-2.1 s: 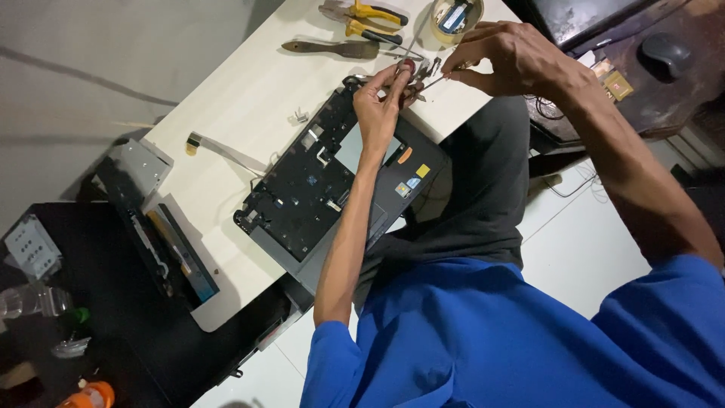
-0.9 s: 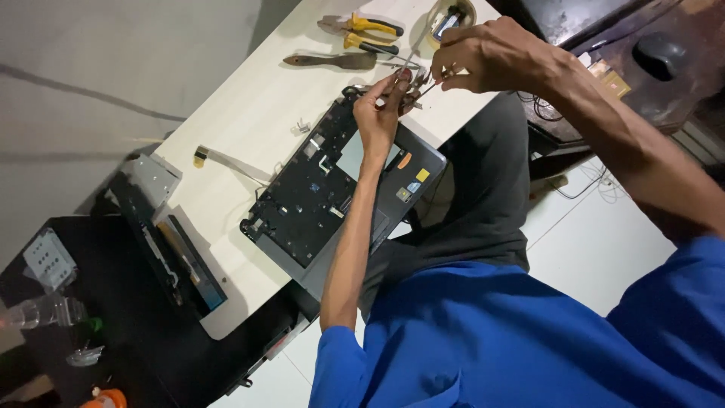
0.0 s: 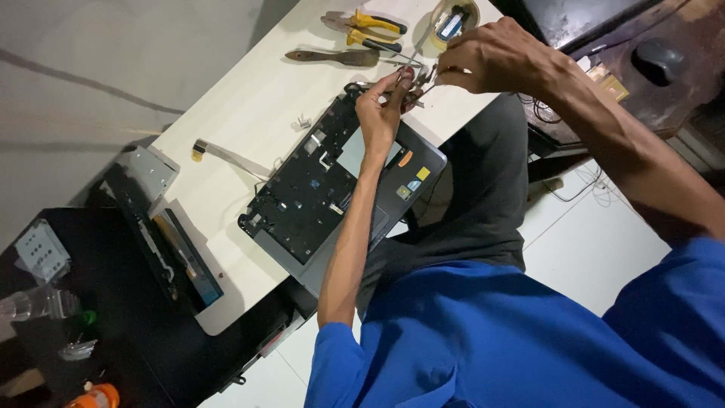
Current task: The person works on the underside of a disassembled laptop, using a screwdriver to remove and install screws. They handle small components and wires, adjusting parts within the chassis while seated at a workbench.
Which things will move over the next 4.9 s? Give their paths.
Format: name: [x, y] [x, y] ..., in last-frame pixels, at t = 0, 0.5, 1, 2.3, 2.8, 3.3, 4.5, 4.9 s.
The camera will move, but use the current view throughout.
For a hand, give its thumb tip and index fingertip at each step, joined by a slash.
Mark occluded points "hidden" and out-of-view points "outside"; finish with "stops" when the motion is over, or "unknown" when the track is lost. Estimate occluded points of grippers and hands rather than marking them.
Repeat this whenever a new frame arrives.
small red-handled screwdriver: [437, 82] [441, 81] [441, 81] hidden hidden [446, 75] [430, 68] [428, 68]
metal laptop hinge with long bracket: [404, 68] [405, 68] [404, 69] [400, 70] [397, 69] [392, 70] stops
left hand: [408, 81]/[410, 72] [408, 81]/[409, 73] [408, 81]/[409, 73] [403, 81]/[403, 74] stops
right hand: [452, 76]/[438, 62] [443, 71]/[439, 72] [444, 81]/[438, 73] [421, 97]/[426, 102] [421, 103]/[419, 94] [462, 88]/[433, 70] [436, 50]/[453, 6] [436, 50]/[448, 6]

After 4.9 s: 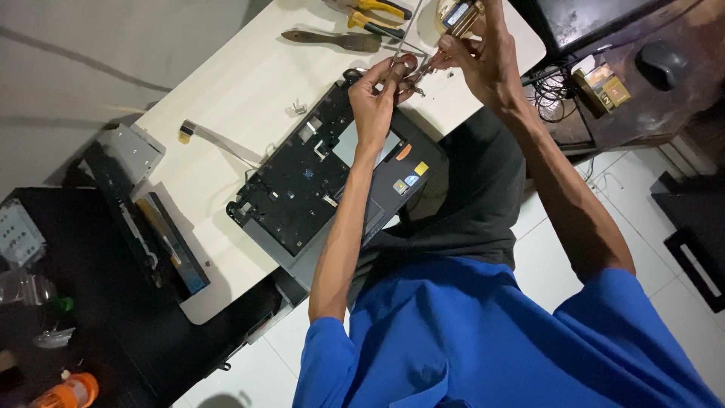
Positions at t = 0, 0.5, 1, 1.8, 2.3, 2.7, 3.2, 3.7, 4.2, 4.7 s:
right hand: [446, 37]/outside [445, 39]/outside [454, 31]/outside [420, 80]/[423, 85] [416, 88]/[421, 85] [417, 95]/[416, 86] [433, 58]/[427, 56] [453, 25]/[449, 20] [445, 25]/[444, 24] [446, 26]/[440, 24]

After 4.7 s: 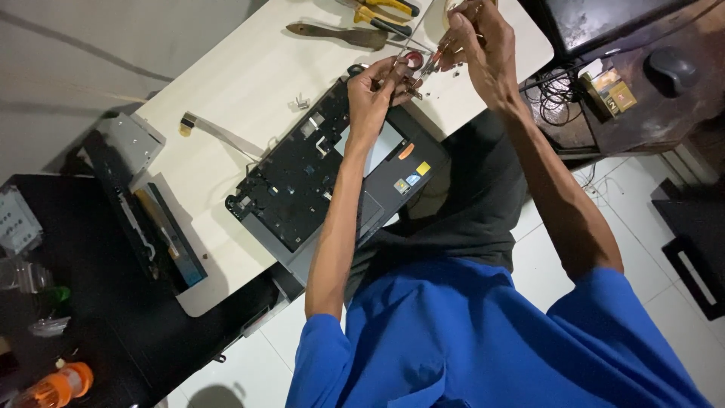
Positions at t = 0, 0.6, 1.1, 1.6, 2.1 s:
small red-handled screwdriver: [437, 57] [447, 69] stops
right hand: [456, 26]/[450, 23] [462, 59]/[456, 60] [456, 75]/[453, 69] [452, 83]/[448, 69] [450, 73]/[449, 66]

